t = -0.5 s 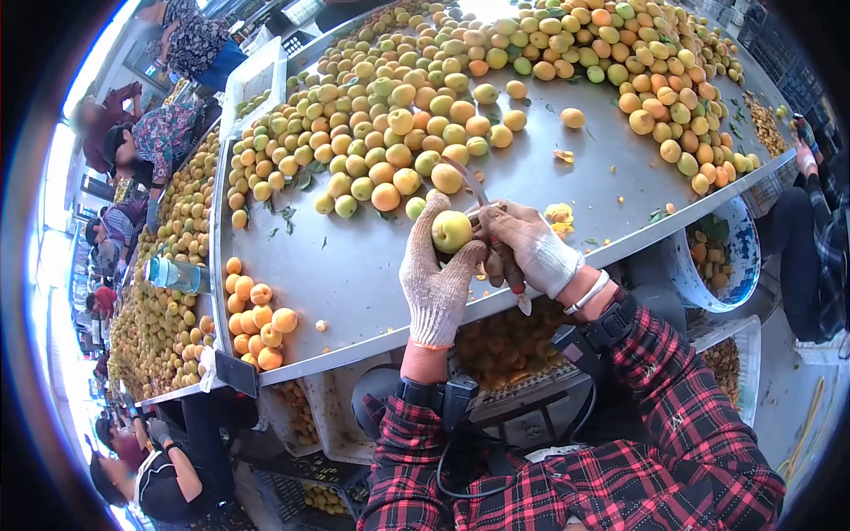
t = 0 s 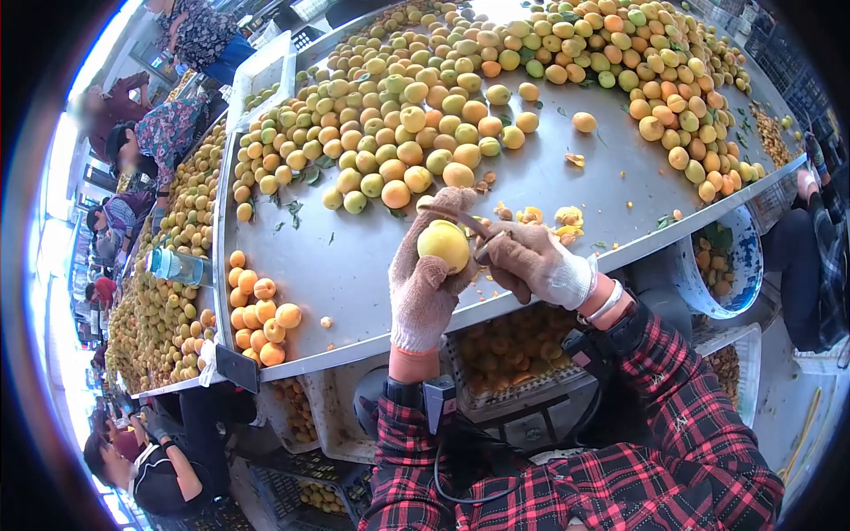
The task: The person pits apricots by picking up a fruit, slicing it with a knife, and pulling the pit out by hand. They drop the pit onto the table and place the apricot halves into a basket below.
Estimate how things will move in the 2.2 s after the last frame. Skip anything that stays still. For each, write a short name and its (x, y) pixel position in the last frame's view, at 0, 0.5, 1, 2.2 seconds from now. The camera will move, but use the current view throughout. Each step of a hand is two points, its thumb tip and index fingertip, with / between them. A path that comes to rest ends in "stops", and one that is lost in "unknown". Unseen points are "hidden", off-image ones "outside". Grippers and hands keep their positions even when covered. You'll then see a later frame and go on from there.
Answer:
yellow-green apricot: (444, 246) (458, 260) (468, 230) (463, 235)
small paring knife: (475, 226) (479, 241) (480, 226) (489, 250)
left hand: (436, 258)/(447, 199) (456, 269)/(459, 229) (445, 236)/(454, 217) (476, 251)/(472, 218)
right hand: (492, 237)/(490, 262) (491, 264)/(499, 289) (487, 261)/(494, 253) (481, 271)/(489, 252)

